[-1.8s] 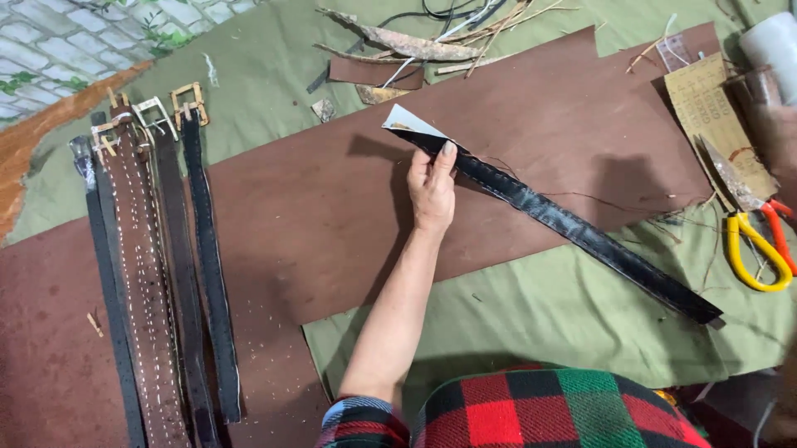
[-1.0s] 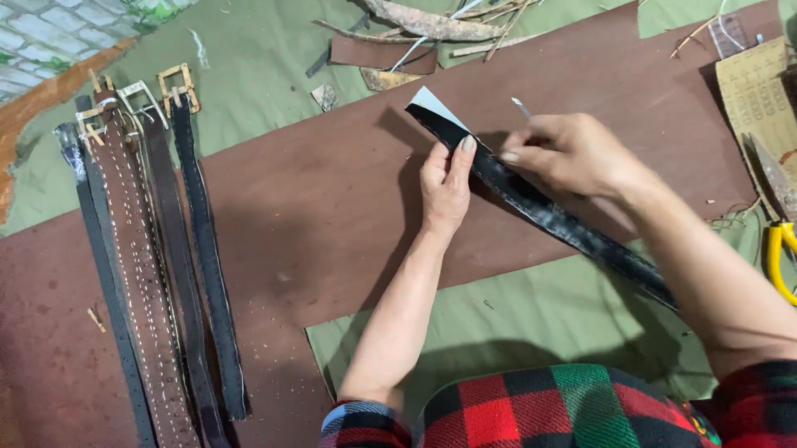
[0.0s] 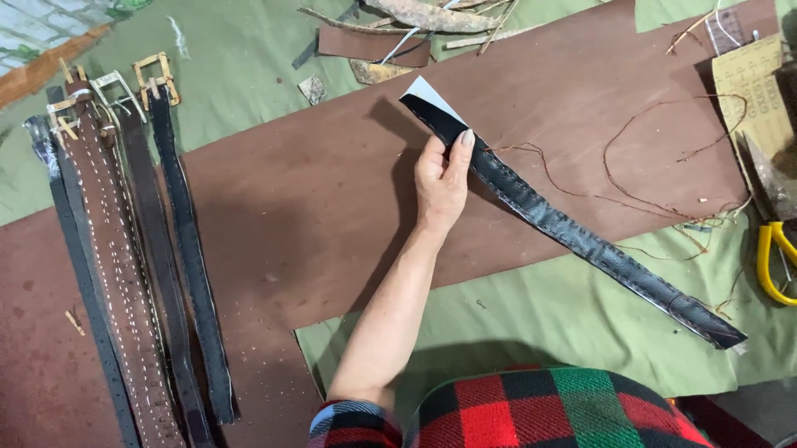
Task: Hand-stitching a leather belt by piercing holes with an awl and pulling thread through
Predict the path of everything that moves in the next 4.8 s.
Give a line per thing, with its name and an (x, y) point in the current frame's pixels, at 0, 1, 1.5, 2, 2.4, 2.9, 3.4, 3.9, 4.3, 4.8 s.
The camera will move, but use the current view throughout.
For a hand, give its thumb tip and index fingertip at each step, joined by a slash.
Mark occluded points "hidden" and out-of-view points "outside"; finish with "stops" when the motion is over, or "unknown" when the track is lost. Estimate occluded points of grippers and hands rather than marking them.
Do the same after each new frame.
black leather belt strap: (560, 228) (546, 222) (546, 222) (537, 246) (549, 242) (559, 240) (557, 231) (561, 223) (557, 231) (555, 237)
wooden-handled awl: hidden (497, 153) (496, 153) (518, 163) (537, 173) hidden hidden hidden hidden hidden
left hand: (468, 134)/(471, 141) (470, 136)/(473, 147) (469, 138)/(479, 142) (487, 168)/(480, 171) (514, 166)/(503, 174) (538, 160)/(545, 160) (543, 164)/(549, 164) (547, 162)/(556, 166) (546, 166)/(555, 174) (545, 172)/(553, 179)
right hand: (718, 153)/(662, 91) (503, 155)/(482, 141) (506, 157)/(489, 145) (499, 181)/(485, 175) (558, 179)/(536, 188) (554, 185)/(550, 203) (560, 191)/(554, 206) (566, 187)/(558, 207) (564, 191)/(554, 210) (563, 201)/(552, 215)

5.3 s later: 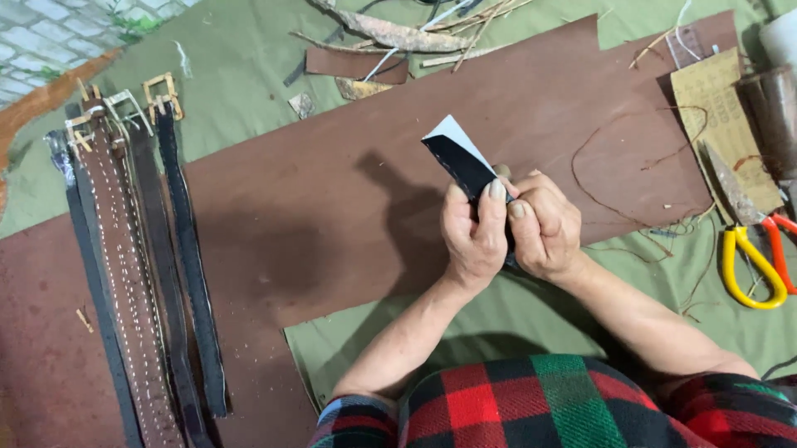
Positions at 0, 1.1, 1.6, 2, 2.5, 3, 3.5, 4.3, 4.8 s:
black leather belt strap: (509, 246) (509, 247) (498, 257) (505, 263) (509, 253) stops
wooden-handled awl: hidden (511, 199) (504, 209) (496, 224) (485, 244) (488, 252) stops
brown stitching thread: (574, 162) (574, 162) (574, 162) (574, 162) (574, 162) (574, 162) (574, 162) (618, 116) (622, 115)
left hand: (494, 182)/(499, 190) (475, 161)/(489, 173) (466, 174)/(478, 178) (474, 178)/(482, 185) (484, 168)/(492, 175) (489, 170)/(496, 174) (485, 172)/(491, 173) (492, 176)/(497, 175) (492, 175)/(496, 178)
right hand: (518, 207)/(512, 222) (524, 194)/(510, 185) (491, 219)/(486, 187) (499, 231)/(483, 199) (542, 196)/(533, 165) (526, 203)/(504, 152) (536, 179)/(525, 151) (523, 183)/(537, 181) (520, 171)/(511, 162)

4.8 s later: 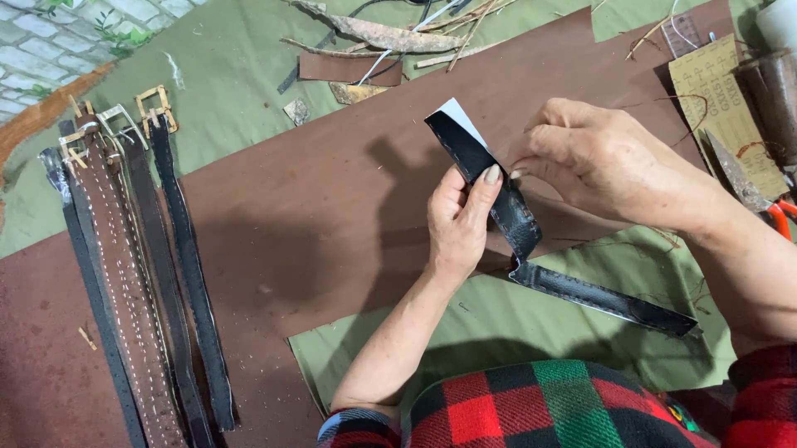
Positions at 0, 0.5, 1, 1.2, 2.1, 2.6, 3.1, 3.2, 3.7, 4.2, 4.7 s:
black leather belt strap: (522, 253) (525, 241) (514, 233) (509, 232) (542, 287) (542, 286) (534, 282) (536, 285) (525, 286) stops
wooden-handled awl: (496, 254) (497, 249) (498, 243) (506, 242) (535, 236) (537, 232) (533, 233) (536, 234) (544, 229) (555, 228) (562, 238)
brown stitching thread: (629, 106) (587, 157) (589, 173) (608, 174) stops
left hand: (495, 173)/(499, 176) (471, 170)/(482, 167) (464, 166)/(474, 171) (464, 166)/(473, 172) (480, 187)/(487, 194) (482, 192)/(486, 201) (478, 191)/(483, 202) (482, 189)/(484, 203) (482, 189)/(481, 202) (486, 199)/(488, 206) (497, 207)/(475, 231)
right hand: (525, 169)/(514, 159) (528, 231)/(548, 231) (484, 284)/(490, 293) (510, 294)/(508, 273) (538, 226)/(518, 259) (551, 233)/(544, 258) (541, 236)/(515, 229) (546, 239)/(517, 231) (547, 244)/(536, 220) (552, 246)/(551, 214) (568, 253)/(555, 231)

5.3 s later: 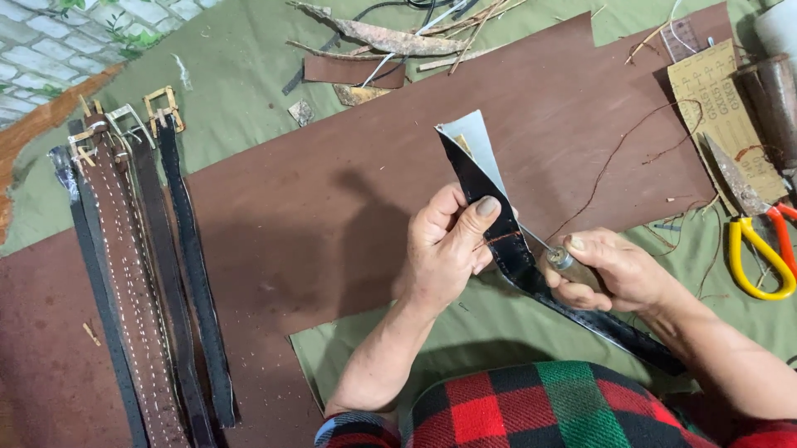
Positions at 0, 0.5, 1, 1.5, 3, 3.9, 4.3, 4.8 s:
black leather belt strap: (527, 276) (520, 266) (514, 271) (502, 261) (499, 262) (506, 265) (510, 271) (519, 268)
wooden-handled awl: (564, 261) (565, 230) (563, 224) hidden hidden hidden hidden hidden
left hand: (491, 200)/(482, 221) (489, 192)/(492, 204) (491, 194)/(487, 212) (472, 176)/(462, 204) (488, 175)/(483, 189) (486, 179)/(477, 208) (492, 185)/(484, 217) (492, 185)/(489, 207)
right hand: (567, 242)/(553, 281) (571, 249)/(560, 233) (567, 240)/(556, 216) (511, 195)/(498, 178) (499, 204)/(496, 227) (502, 197)/(509, 236) (499, 204)/(514, 242) (516, 193)/(522, 231)

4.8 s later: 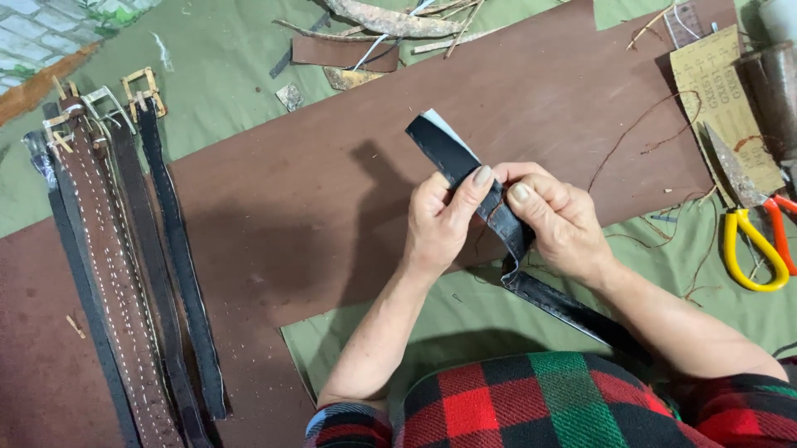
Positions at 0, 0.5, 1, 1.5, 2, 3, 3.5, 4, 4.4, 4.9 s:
black leather belt strap: (514, 261) (509, 265) (508, 266) (510, 266) (510, 266) (518, 264) (519, 263) (520, 262) (524, 241) (507, 236)
brown stitching thread: (606, 159) (606, 159) (607, 155) (614, 146) (616, 145) (617, 134) (616, 132) (615, 134) (587, 181) (586, 183)
left hand: (487, 176)/(484, 199) (490, 171)/(493, 186) (490, 176)/(479, 201) (491, 178)/(487, 200) (496, 180)/(478, 211) (500, 185)/(492, 203) (500, 181)/(498, 199) (496, 177)/(499, 192) (486, 170)/(493, 181) (471, 162)/(478, 188)
right hand: (512, 184)/(518, 224) (515, 214)/(492, 202) (534, 198)/(527, 199) (539, 209)/(532, 171) (543, 199)/(536, 201) (519, 181)/(512, 183) (520, 176)/(518, 178) (539, 186)/(541, 197) (518, 290)/(516, 287) (480, 292)/(479, 298)

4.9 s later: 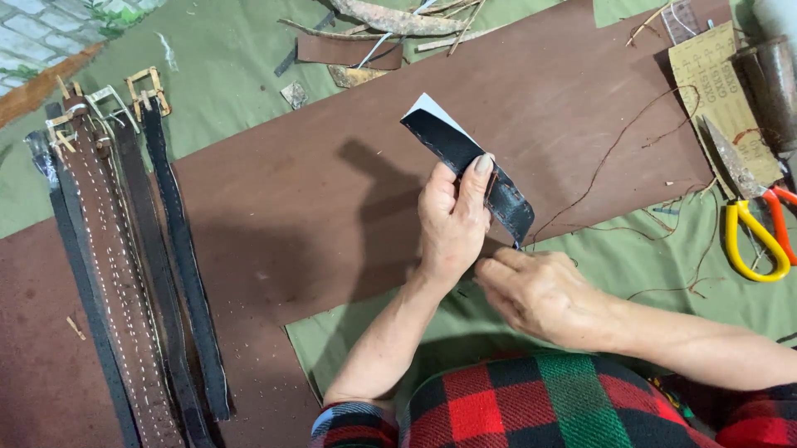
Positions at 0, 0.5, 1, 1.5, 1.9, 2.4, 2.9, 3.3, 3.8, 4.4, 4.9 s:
black leather belt strap: (517, 227) (514, 244) (529, 267) (534, 285) (509, 273) (501, 277) (514, 260) (518, 254) (516, 258) (512, 250) (513, 248)
wooden-handled awl: hidden (496, 170) (520, 216) (546, 255) (547, 227) (594, 169) (559, 168) (529, 166) (536, 121) (525, 121) (511, 142)
brown stitching thread: (603, 163) (655, 133) (655, 133) (655, 133) (655, 133) (655, 133) (655, 133) (652, 139) (651, 133) (628, 130) (628, 133)
left hand: (481, 153)/(487, 179) (473, 149)/(483, 158) (476, 160)/(492, 161) (481, 177)/(500, 177) (477, 176)/(494, 188) (475, 181)/(492, 190) (458, 174)/(478, 170) (465, 169)/(476, 160) (457, 162)/(471, 159) (447, 155)/(457, 152) (447, 158)/(454, 154)
right hand: (489, 284)/(489, 291) (508, 188)/(498, 145) (515, 211)/(488, 228) (538, 225)/(546, 289) (552, 235)/(547, 239) (600, 178)/(587, 191) (526, 193)/(524, 168) (499, 177)/(505, 156) (490, 161)/(504, 143) (477, 151)/(493, 138) (472, 163)/(490, 154)

